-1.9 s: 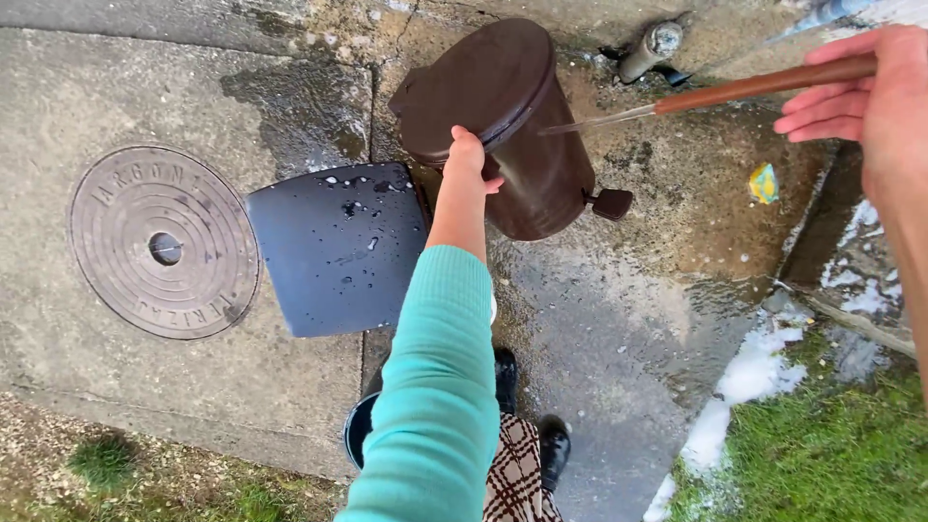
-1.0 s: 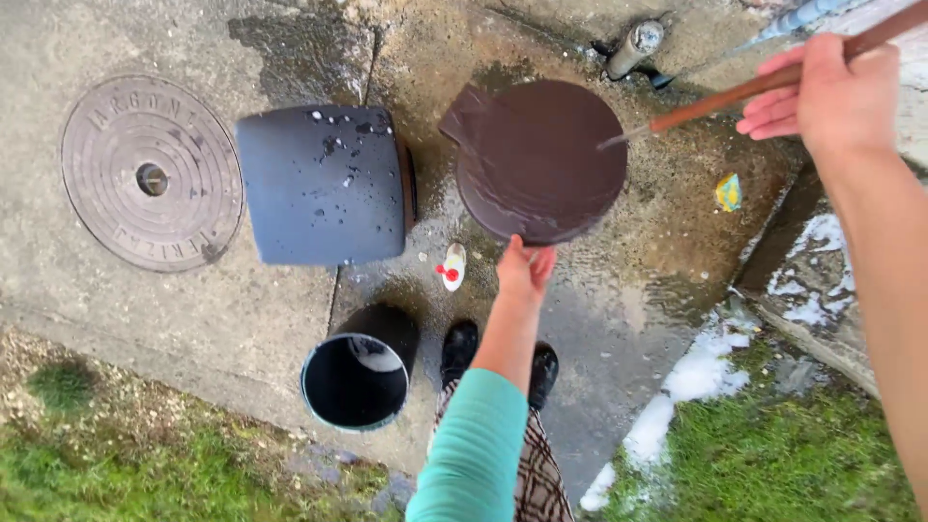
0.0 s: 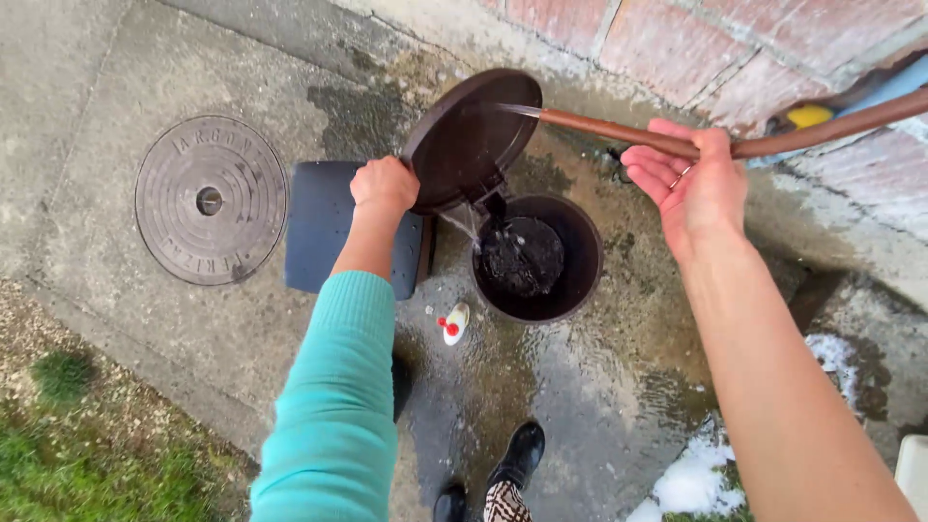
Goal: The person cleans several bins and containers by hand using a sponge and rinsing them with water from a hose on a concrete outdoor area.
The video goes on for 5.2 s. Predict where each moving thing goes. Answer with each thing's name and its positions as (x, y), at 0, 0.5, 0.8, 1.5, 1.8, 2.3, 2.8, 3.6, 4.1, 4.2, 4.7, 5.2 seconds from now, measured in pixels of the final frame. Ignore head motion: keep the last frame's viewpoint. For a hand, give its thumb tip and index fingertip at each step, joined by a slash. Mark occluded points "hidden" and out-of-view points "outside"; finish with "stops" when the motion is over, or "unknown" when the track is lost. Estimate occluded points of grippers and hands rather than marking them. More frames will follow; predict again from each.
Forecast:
round brown pedal bin with hinged lid: (522, 229) (518, 229) (507, 226) (489, 219) (490, 219) (523, 251) (543, 222) (541, 192) (543, 199) (560, 208) (566, 232) (565, 259)
reddish-brown water hose: (696, 146) (702, 154) (661, 138) (705, 192) (711, 189) (758, 225) (734, 228) (716, 187) (711, 174) (719, 184) (711, 181) (711, 185)
left hand: (410, 168)/(394, 184) (404, 175)/(392, 177) (416, 139)/(407, 156) (394, 150)/(410, 153) (401, 163)/(417, 163) (513, 330)/(493, 290) (524, 273)/(523, 286) (510, 171)/(510, 179) (508, 205)/(499, 235) (533, 219)/(521, 236) (529, 266)/(525, 263) (516, 289)/(515, 286)
right hand: (692, 132)/(652, 124) (713, 144)/(668, 133) (674, 129)/(632, 121) (720, 182)/(677, 181) (733, 179)/(687, 181) (803, 200)/(751, 218) (774, 195)/(731, 219) (751, 165)/(701, 181) (742, 140)/(696, 168) (749, 148)/(699, 176) (743, 163)/(697, 174) (747, 167)/(718, 174)

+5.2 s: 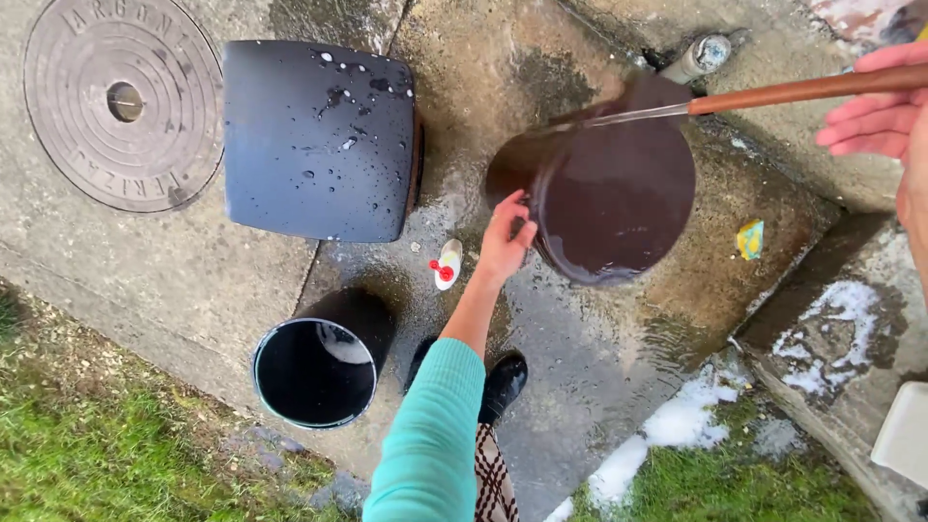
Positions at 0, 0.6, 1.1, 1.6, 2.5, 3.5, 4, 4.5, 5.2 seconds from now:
round brown pedal bin with hinged lid: (597, 188) (584, 191) (601, 156) (579, 142) (599, 167) (608, 141) (625, 122) (574, 96) (574, 101)
reddish-brown water hose: (848, 84) (915, 111) outside outside outside (923, 95) outside outside outside
left hand: (531, 225)/(531, 221) (518, 241)/(503, 239) outside outside (491, 191)/(500, 132) (586, 149)/(572, 175) (571, 133)/(561, 161) (513, 135)/(524, 154) (506, 146)/(517, 159)
right hand: outside/(858, 69) outside/(874, 107) outside/(889, 43) outside outside/(904, 129) outside/(865, 85) outside/(891, 95) outside/(922, 87) outside

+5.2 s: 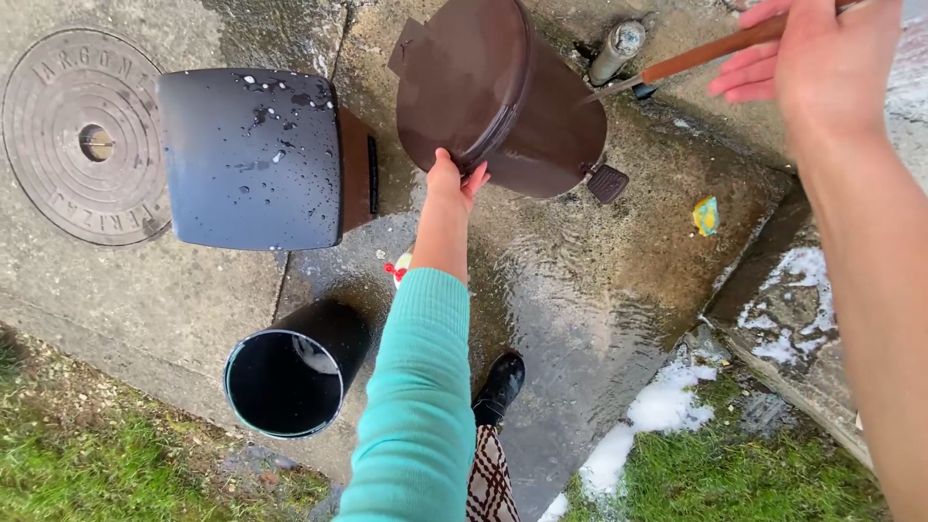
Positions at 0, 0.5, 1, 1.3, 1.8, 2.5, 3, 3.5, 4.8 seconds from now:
round brown pedal bin with hinged lid: (500, 101) (545, 142) (539, 165) (555, 160) (551, 150) (525, 106) (525, 113) (546, 123) (565, 126)
reddish-brown water hose: (761, 33) (741, 31) (736, 53) (728, 67) (793, 58) outside (758, 17) (811, 53) (730, 48)
left hand: (441, 150)/(457, 162) (490, 196)/(480, 204) (493, 211)/(472, 217) (517, 226)/(502, 226) (491, 209)/(471, 207) (406, 2)/outside (431, 16)/outside (464, 166)/(460, 108) (529, 139)/(516, 152)
right hand: outside/(747, 22) outside/(725, 25) outside/(710, 48) (764, 38)/(696, 69) (808, 31)/(754, 72) outside outside/(710, 4) (823, 39)/(753, 60) (765, 26)/(697, 47)

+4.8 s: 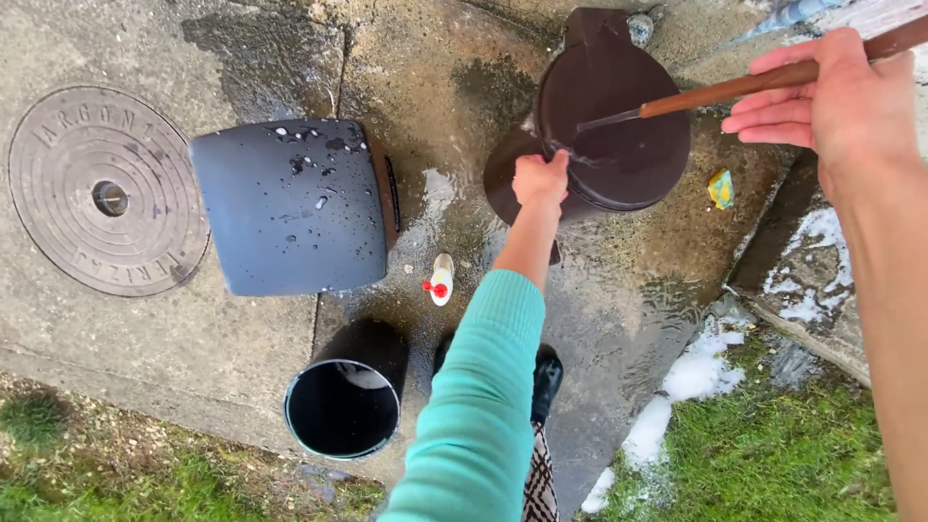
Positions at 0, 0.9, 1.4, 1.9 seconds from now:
round brown pedal bin with hinged lid: (597, 133) (591, 178) (624, 144) (624, 155)
reddish-brown water hose: (790, 74) (747, 107) (740, 136) (722, 85)
left hand: (563, 150)/(549, 163) (549, 240)/(537, 251) (584, 195)/(562, 211) (631, 215)/(606, 225)
right hand: (827, 54)/(755, 73) (850, 72)/(791, 98) (809, 86)/(761, 114) (786, 44)/(745, 60)

